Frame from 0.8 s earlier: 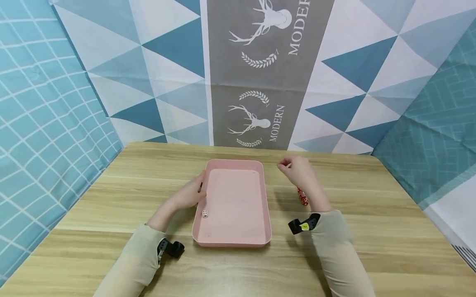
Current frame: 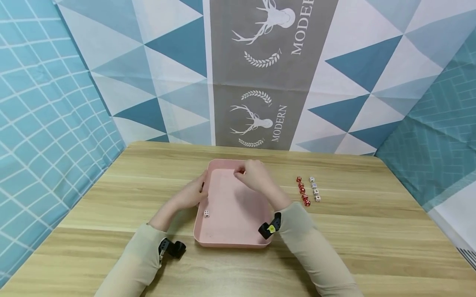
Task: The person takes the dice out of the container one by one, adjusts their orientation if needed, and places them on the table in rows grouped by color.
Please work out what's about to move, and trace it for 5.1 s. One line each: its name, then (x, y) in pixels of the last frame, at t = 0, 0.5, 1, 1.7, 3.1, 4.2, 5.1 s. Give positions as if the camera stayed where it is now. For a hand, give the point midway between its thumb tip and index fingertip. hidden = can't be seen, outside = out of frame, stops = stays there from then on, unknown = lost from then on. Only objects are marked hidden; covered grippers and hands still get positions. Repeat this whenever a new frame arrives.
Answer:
white die: (206, 214) (206, 214) (206, 214) (213, 214) (259, 193) (302, 193) (319, 204)
right hand: (230, 175) (211, 200) (203, 216) (210, 217) (254, 194) (300, 194) (316, 205)

